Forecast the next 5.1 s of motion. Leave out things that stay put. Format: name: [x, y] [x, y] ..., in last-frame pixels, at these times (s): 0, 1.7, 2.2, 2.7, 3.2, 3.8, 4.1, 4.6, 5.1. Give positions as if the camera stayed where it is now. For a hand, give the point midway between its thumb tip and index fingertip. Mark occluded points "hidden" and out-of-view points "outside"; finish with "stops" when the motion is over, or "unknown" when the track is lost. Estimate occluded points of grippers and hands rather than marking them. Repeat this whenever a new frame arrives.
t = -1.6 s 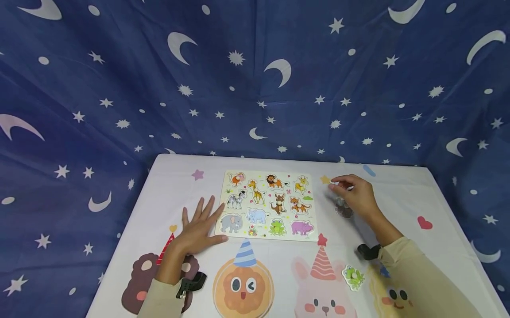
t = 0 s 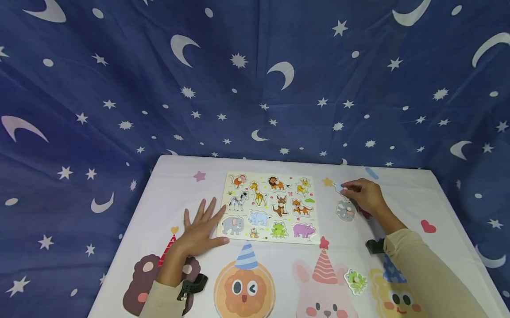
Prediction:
light blue rhino puzzle piece: [340, 189] [338, 191] [337, 193] [323, 197] [302, 206] [279, 211] [271, 214] [259, 216] [255, 217]
right hand: [341, 189] [340, 190] [341, 191] [326, 197] [305, 205] [281, 213] [272, 217] [262, 218] [257, 218]

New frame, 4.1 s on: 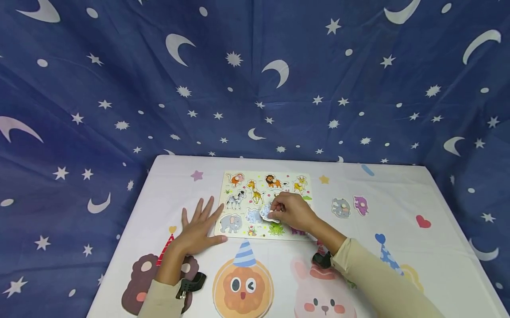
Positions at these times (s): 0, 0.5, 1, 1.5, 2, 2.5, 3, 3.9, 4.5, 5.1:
light blue rhino puzzle piece: [268, 212] [257, 215] stops
right hand: [269, 215] [259, 216] [254, 216] [254, 217] [254, 217] [254, 217] [254, 217] [301, 196] [339, 193] [342, 202]

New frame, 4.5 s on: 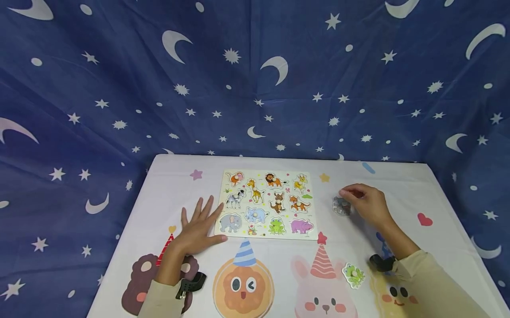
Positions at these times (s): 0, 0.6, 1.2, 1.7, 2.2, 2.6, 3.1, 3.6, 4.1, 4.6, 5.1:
gray elephant puzzle piece: [341, 206] [340, 206] [340, 206] [339, 209] [339, 211] [339, 211] [321, 210] [296, 210] [266, 215] [243, 222] [230, 223]
right hand: [340, 192] [343, 201] [343, 205] [340, 208] [339, 208] [338, 207] [320, 207] [293, 208] [264, 213] [241, 219] [230, 221]

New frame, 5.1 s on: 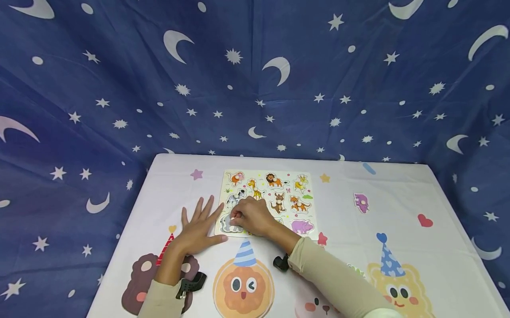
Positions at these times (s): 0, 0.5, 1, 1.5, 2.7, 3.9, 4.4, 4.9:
right hand: [230, 221] [227, 222] [226, 223] [227, 223] [317, 191] [361, 205] [361, 208] [365, 200]

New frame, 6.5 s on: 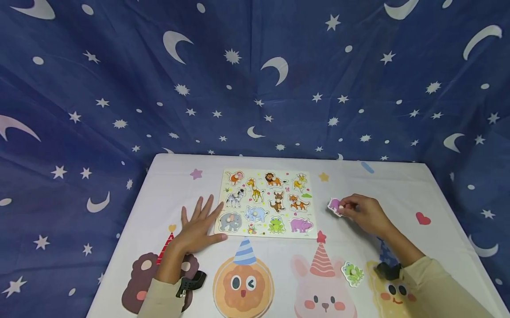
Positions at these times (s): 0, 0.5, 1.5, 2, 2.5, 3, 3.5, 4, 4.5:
purple hippo puzzle piece: [335, 208] [315, 216] [297, 224] [297, 225] stops
right hand: [338, 210] [318, 217] [297, 226] [299, 227] [299, 226] [299, 227] [300, 226] [322, 225] [344, 247]

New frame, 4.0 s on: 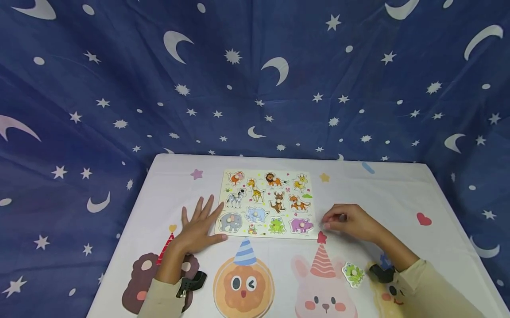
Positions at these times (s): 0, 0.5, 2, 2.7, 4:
green frog puzzle piece: [353, 275] [353, 275] [352, 274] [337, 256] [285, 223]
right hand: [322, 226] [345, 247] [352, 272] [335, 257] [285, 224]

